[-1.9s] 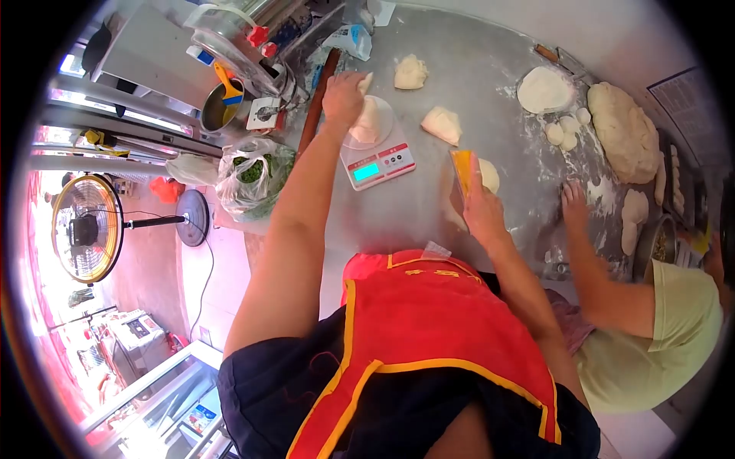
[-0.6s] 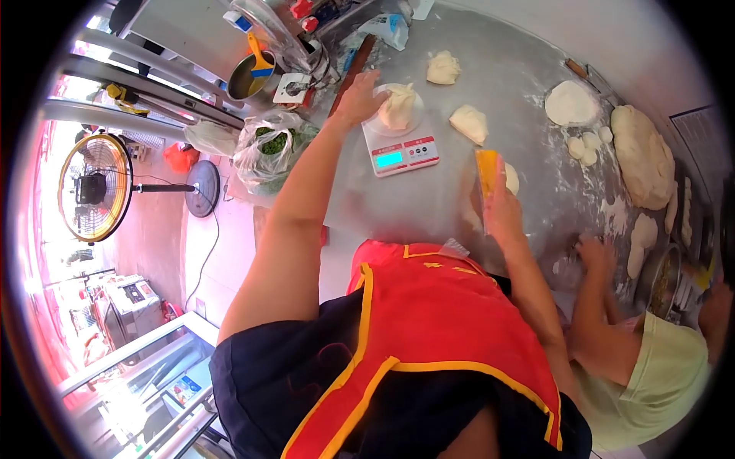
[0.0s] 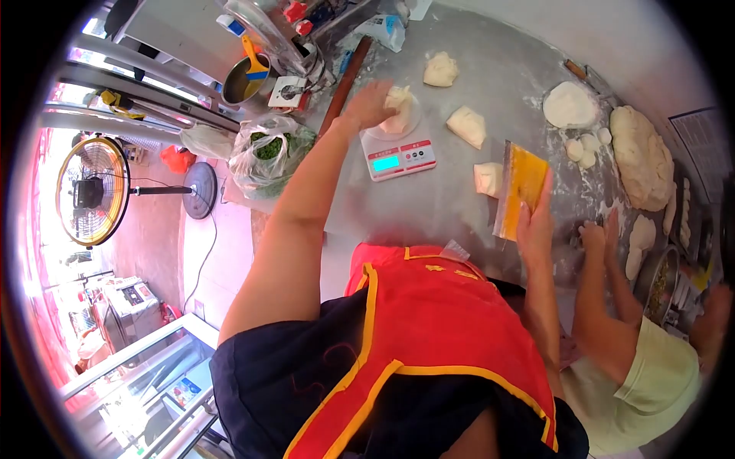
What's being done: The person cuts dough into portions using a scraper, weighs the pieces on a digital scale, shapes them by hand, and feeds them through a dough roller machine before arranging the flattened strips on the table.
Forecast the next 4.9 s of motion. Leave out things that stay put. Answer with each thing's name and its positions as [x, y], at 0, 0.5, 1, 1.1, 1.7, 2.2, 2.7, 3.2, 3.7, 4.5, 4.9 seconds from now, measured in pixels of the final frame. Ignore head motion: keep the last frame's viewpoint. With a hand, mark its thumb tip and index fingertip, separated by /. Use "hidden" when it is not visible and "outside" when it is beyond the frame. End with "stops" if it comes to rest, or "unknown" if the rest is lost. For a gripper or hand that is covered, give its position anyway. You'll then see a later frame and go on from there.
yellow dough scraper: [523, 189] [486, 159] [484, 187] [480, 193] [467, 185] [463, 181] [503, 199] [534, 229] [533, 228] [478, 215] [477, 215]
pale dough portion: [397, 110] [402, 106] [454, 195] [454, 195] [451, 207] [399, 115] stops
left hand: [397, 114]/[391, 82] [408, 110]/[403, 90] [458, 198]/[458, 176] [457, 199]/[457, 176] [453, 195]/[452, 182] [398, 104]/[393, 98] [383, 103]/[373, 84] [389, 122]/[382, 87] [398, 120]/[400, 94] [452, 175]/[450, 170] [388, 105]/[378, 101]
right hand: [528, 202]/[553, 170] [496, 176]/[516, 136] [493, 220]/[504, 180] [492, 229]/[495, 189] [472, 214]/[471, 179] [473, 213]/[471, 177] [508, 216]/[531, 183] [538, 236]/[563, 208] [533, 236]/[559, 210] [486, 231]/[504, 195] [485, 231]/[504, 196]

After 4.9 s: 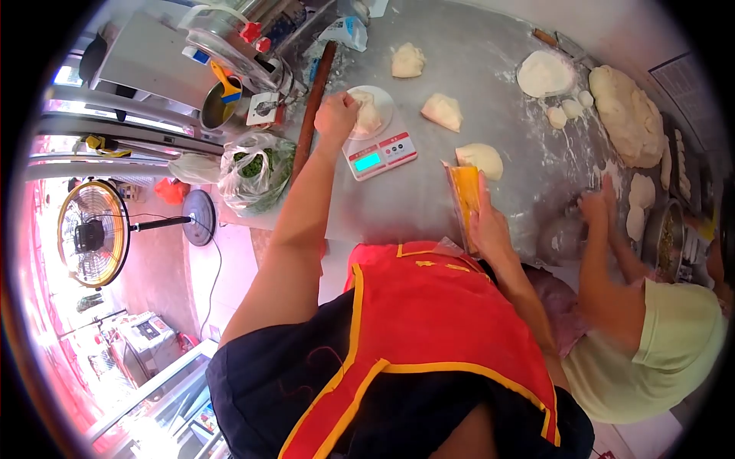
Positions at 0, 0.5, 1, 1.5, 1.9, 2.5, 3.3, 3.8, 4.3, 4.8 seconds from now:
yellow dough scraper: [463, 197] [485, 194] [526, 199] [530, 210] stops
pale dough portion: [365, 115] [365, 115] [365, 115] [368, 114] [457, 63] [463, 64] stops
pale dough portion: [442, 111] [442, 111] [442, 111] [442, 111] [442, 111] [442, 111] [442, 111] [442, 111] [451, 116] [377, 98]
pale dough portion: [480, 160] [480, 160] [480, 160] [480, 160] [480, 160] [480, 160] [480, 160] [491, 171] [483, 161] [483, 161]
left hand: [359, 105]/[348, 102] [344, 101]/[343, 100] [357, 127]/[362, 87] [367, 115]/[371, 101] [447, 64]/[446, 43] [413, 185]/[398, 153] [482, 172]/[473, 147] [486, 175]/[481, 156] [449, 123]/[440, 103] [380, 101]/[364, 91]
right hand: [473, 212]/[486, 174] [496, 209]/[516, 171] [533, 210]/[559, 181] [536, 215]/[560, 188] [536, 216]/[560, 190] [532, 217]/[555, 189] stops

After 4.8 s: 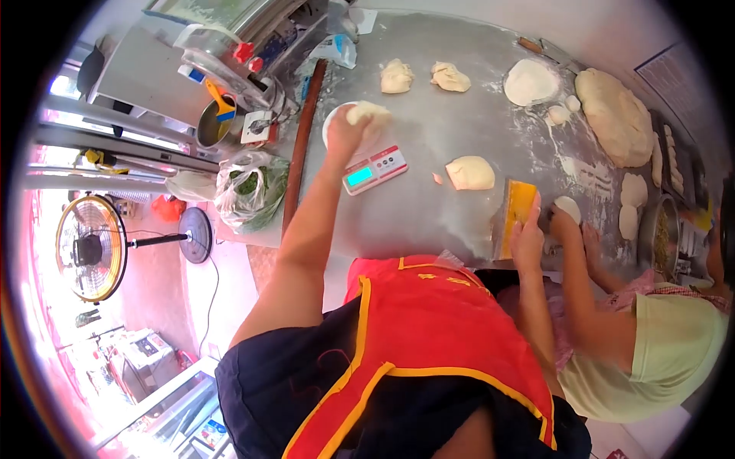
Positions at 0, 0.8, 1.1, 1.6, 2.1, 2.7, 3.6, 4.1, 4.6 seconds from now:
yellow dough scraper: [516, 218] [517, 216] [517, 217] [471, 196] [455, 167] [471, 184] [516, 208] stops
pale dough portion: [366, 115] [346, 128] stops
left hand: [369, 117]/[354, 108] [441, 181]/[439, 163] [458, 174]/[453, 157] [449, 175]/[448, 169] [436, 165]/[436, 162] [446, 172]/[441, 165] [329, 116]/[321, 112] [331, 124]/[326, 118] [364, 143]/[364, 134]
right hand: [519, 224]/[542, 194] [521, 224]/[543, 195] [520, 222]/[542, 193] [476, 211]/[493, 173] [456, 193]/[466, 153] [475, 199]/[495, 165] [522, 213]/[545, 184] stops

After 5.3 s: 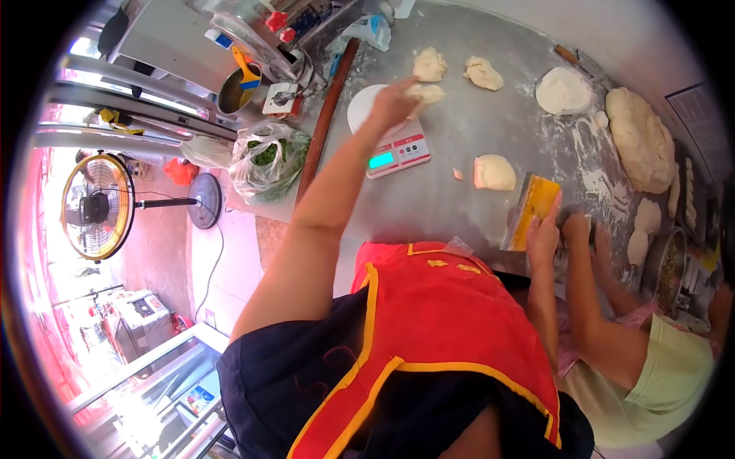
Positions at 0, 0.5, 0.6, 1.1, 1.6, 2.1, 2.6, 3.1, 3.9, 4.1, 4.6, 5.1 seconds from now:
pale dough portion: [423, 95] [460, 129] [460, 129] [460, 129] [460, 129] [460, 129] [445, 118] [372, 106] [376, 104] [379, 103] [474, 114] [474, 114]
pale dough portion: [494, 172] [494, 172] [494, 172] [494, 172] [494, 172] [494, 172] [494, 172] [494, 172] [494, 172] [494, 172] [494, 172] [499, 190]
left hand: [419, 102]/[415, 84] [439, 176]/[427, 145] [429, 184]/[414, 152] [425, 175]/[416, 149] [453, 195]/[441, 170] [455, 149]/[458, 120] [439, 116]/[439, 109] [363, 109]/[356, 94] [372, 101]/[357, 90] [376, 105]/[361, 96] [479, 142]/[475, 112] [490, 193]/[495, 175]

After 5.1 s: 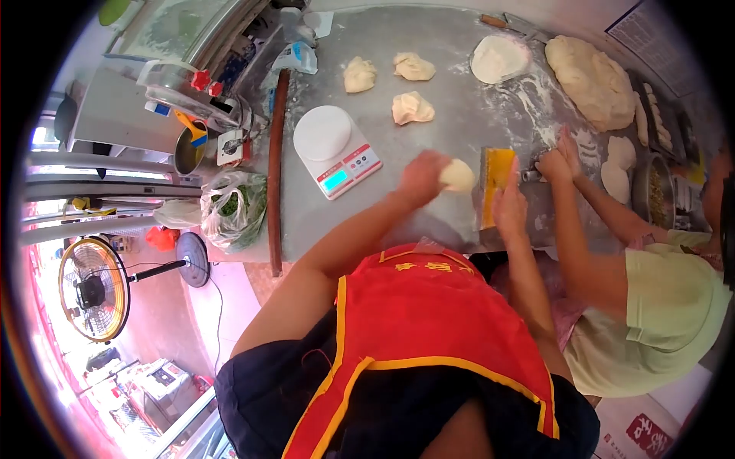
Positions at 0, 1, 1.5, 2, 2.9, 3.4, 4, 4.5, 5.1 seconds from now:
yellow dough scraper: [496, 186] [494, 185] [494, 185] [497, 186] [400, 173] [401, 173] [460, 196] [437, 194] [445, 189]
pale dough portion: [455, 174] [321, 133] [327, 127] [402, 177] [390, 189] [320, 136] [313, 138] stops
left hand: [446, 181]/[446, 162] [307, 129]/[290, 121] [330, 132]/[317, 113] [406, 185]/[399, 165] [391, 183]/[384, 168] [313, 130]/[304, 123] [415, 177]/[406, 162] [407, 169]/[400, 156] [293, 121]/[299, 128]
right hand: [500, 192]/[521, 159] [500, 192]/[520, 159] [500, 192]/[520, 158] [500, 192]/[520, 159] [423, 200]/[406, 166] [425, 201]/[412, 164] [474, 199]/[486, 163] [450, 198]/[454, 161] [458, 195]/[468, 158]

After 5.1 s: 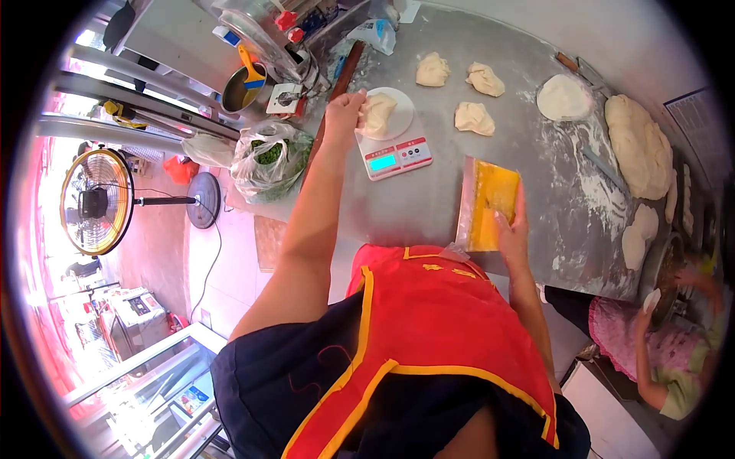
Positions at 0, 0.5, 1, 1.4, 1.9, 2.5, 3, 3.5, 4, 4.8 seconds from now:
yellow dough scraper: [489, 204] [502, 203] [488, 179] [475, 177] [469, 160] [524, 204] [518, 204] [517, 212] [502, 201] [511, 200]
pale dough portion: [378, 114] [419, 140] [462, 182] [455, 191] [455, 181] [396, 108] [374, 111] [374, 111] [374, 111] [454, 166]
thin dough sliver: hidden hidden hidden hidden hidden [477, 155] [477, 155] [475, 157] [428, 170] hidden
left hand: [364, 92]/[365, 101] [423, 133]/[408, 129] [469, 181]/[464, 167] [459, 181]/[454, 176] [461, 180]/[453, 168] [396, 100]/[389, 111] [420, 127]/[418, 123] [479, 170]/[476, 160] [425, 157]/[426, 160] [448, 153]/[444, 155]
right hand: [500, 214]/[519, 182] [512, 212]/[535, 182] [494, 210]/[501, 171] [479, 206]/[476, 171] [481, 189]/[481, 153] [532, 212]/[553, 182] [526, 212]/[547, 182] [527, 223]/[548, 193] [513, 211]/[533, 179] [519, 215]/[542, 185]

